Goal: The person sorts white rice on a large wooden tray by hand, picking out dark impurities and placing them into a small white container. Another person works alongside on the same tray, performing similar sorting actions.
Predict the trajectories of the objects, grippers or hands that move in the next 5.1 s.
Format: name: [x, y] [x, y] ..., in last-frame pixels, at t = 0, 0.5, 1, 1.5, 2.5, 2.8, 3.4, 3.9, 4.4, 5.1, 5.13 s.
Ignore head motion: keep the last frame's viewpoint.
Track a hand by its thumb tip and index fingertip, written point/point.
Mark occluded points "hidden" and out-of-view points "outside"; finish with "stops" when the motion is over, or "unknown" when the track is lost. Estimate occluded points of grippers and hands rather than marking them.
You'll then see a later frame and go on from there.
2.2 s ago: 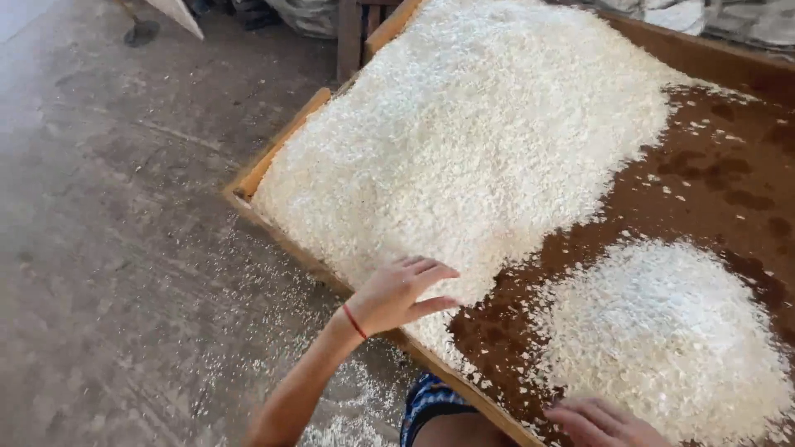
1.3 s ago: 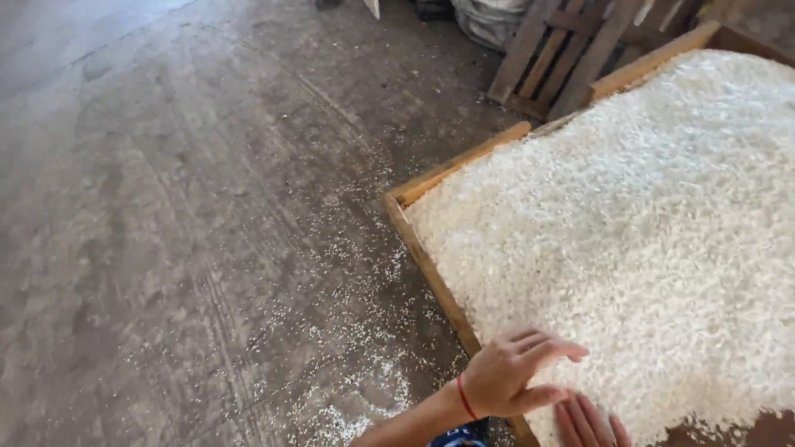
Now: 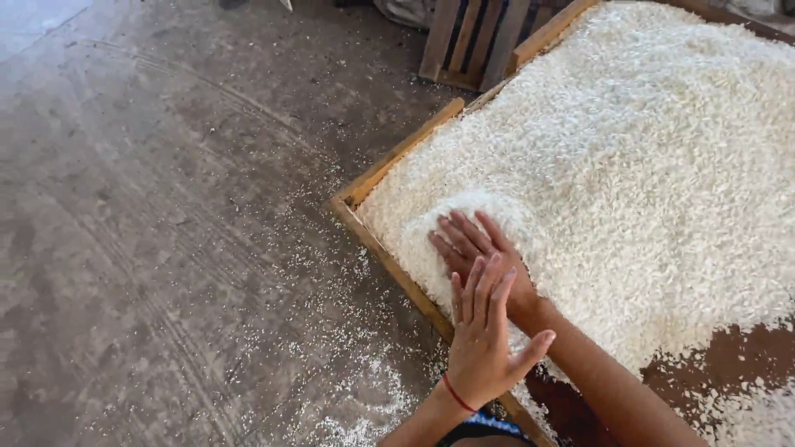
left hand: [552, 335]/[514, 271] [541, 341]/[507, 284] [521, 350]/[500, 287] [417, 235]/[379, 208] [446, 222]/[408, 186] stops
right hand: [445, 264]/[430, 234] [389, 231]/[375, 208] [377, 232]/[361, 210] [500, 326]/[485, 293] [534, 420]/[513, 370] [540, 414]/[525, 379] [539, 404]/[542, 400] [540, 403]/[542, 400] [544, 413]/[535, 397] [538, 409]/[534, 397] [536, 407]/[534, 399]

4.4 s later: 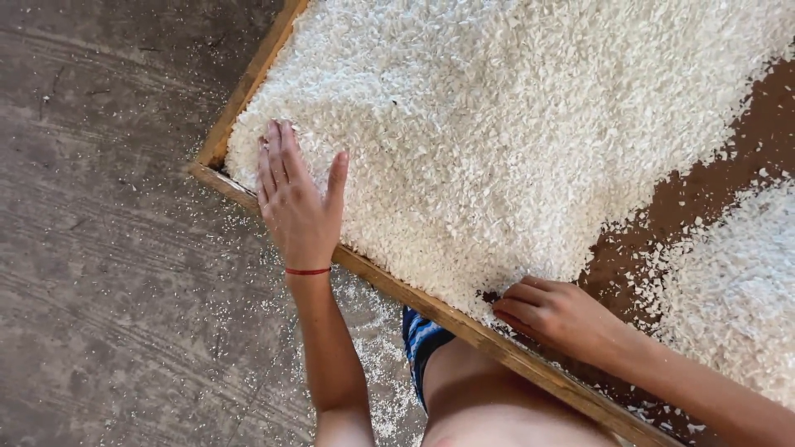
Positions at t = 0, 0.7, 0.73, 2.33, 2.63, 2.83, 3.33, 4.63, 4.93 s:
small dark impurity: [491, 297] [488, 297] [488, 298] outside hidden hidden hidden hidden hidden
left hand: [345, 158]/[284, 121] [345, 158]/[283, 121] [344, 158]/[283, 121] [352, 168]/[284, 135] [358, 171]/[291, 132] [354, 169]/[300, 129] [430, 206]/[380, 159] outside outside
right hand: [506, 321]/[494, 308] [500, 319]/[493, 309] [497, 319]/[494, 310] outside outside outside outside outside outside

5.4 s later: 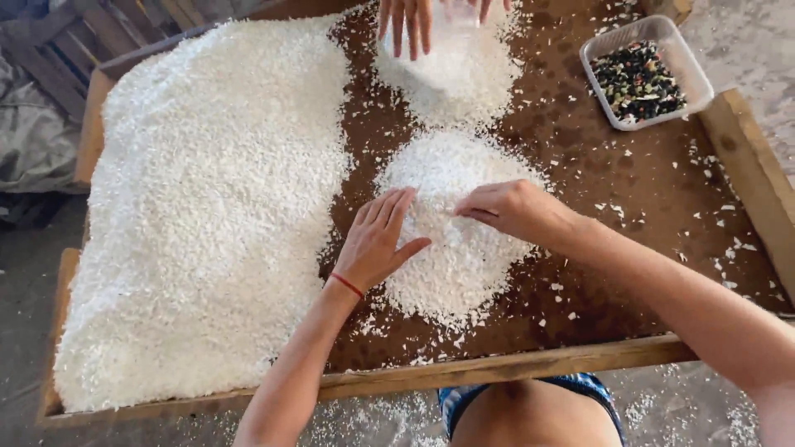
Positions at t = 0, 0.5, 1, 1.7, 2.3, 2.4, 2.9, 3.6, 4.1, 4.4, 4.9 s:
small discolored fleck: hidden hidden [511, 217] [515, 223] [542, 171] [561, 153] [569, 138] outside [651, 72] hidden hidden
left hand: [431, 241]/[414, 192] [428, 239]/[413, 191] [428, 239]/[412, 192] [432, 242]/[415, 194] [430, 243]/[414, 193] [430, 245]/[414, 193] [430, 246]/[414, 193] [431, 247]/[415, 193] [431, 248]/[415, 194] [433, 262]/[423, 198] [438, 262]/[426, 200]
right hand: [468, 216]/[461, 216] [511, 236]/[507, 223] [516, 226]/[518, 221] [520, 231]/[518, 223] [549, 178]/[544, 180] [567, 154]/[558, 157] [581, 142]/[572, 139] [698, 3]/outside [655, 81]/[651, 66] [587, 140]/[580, 130] [493, 270]/[499, 259]

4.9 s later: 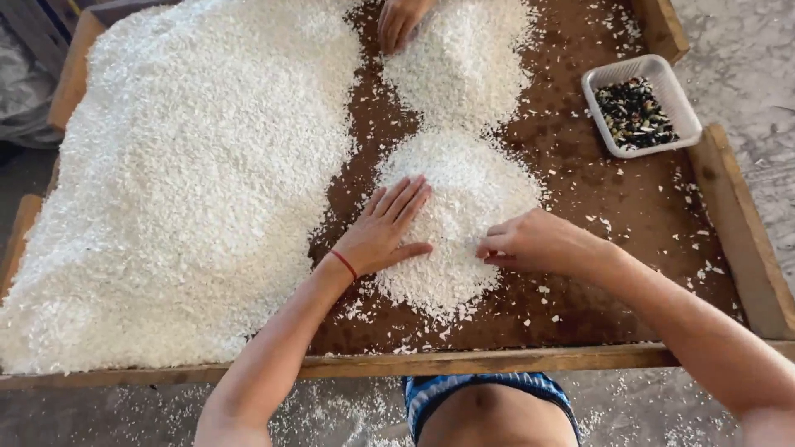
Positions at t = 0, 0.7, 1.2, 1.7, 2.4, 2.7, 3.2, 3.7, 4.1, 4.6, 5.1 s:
small white flake: hidden hidden [487, 239] [500, 247] [504, 237] [494, 236] hidden hidden hidden hidden hidden
right hand: [488, 265]/[494, 256] [481, 263]/[484, 255] [493, 247]/[491, 245] [504, 250]/[497, 253] [509, 243]/[500, 239] [501, 240]/[489, 236] [507, 251]/[484, 248] [500, 277]/[481, 265] [505, 278]/[486, 266] stops

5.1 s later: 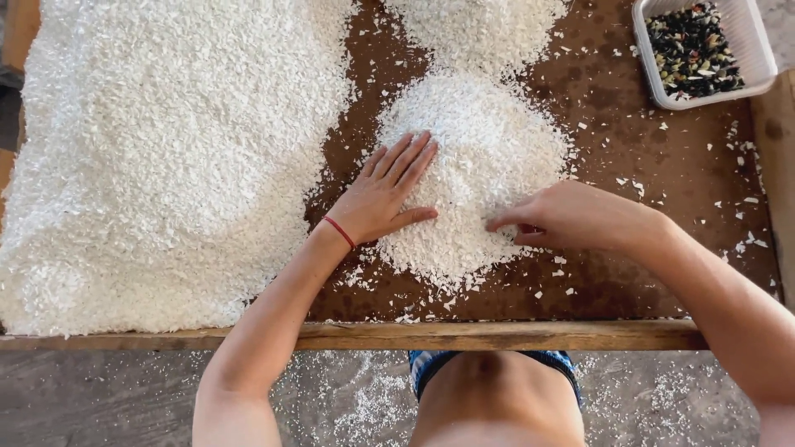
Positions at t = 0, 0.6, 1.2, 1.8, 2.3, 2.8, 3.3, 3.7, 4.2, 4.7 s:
thin pale sliver: hidden hidden hidden [515, 237] [521, 235] [527, 225] [711, 70] [705, 74] hidden hidden
right hand: [519, 242]/[496, 230] [516, 239]/[518, 236] [513, 245]/[519, 237] [519, 246]/[515, 240] [519, 244]/[521, 236] [529, 229]/[521, 229] [724, 76]/[723, 72] [728, 62]/[730, 53] [525, 167]/[522, 154] [516, 240]/[494, 229]

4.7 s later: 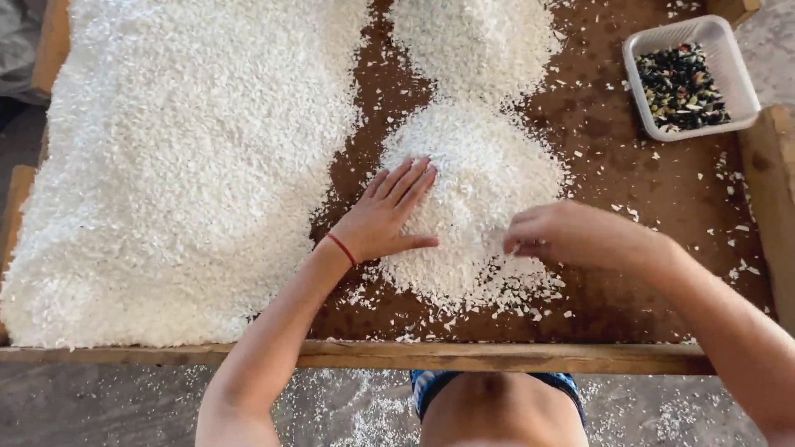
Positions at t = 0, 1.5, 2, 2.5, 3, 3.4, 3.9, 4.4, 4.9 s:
left hand: [443, 246]/[438, 171] [435, 243]/[430, 171] [436, 241]/[431, 171] [433, 238]/[428, 170] stops
right hand: [520, 261]/[498, 249] [510, 270]/[506, 251] [530, 240]/[518, 242] [525, 273]/[513, 264] [527, 273]/[513, 254] [535, 249]/[518, 241] [536, 230]/[521, 214] [555, 221]/[537, 212] [558, 207]/[540, 184]

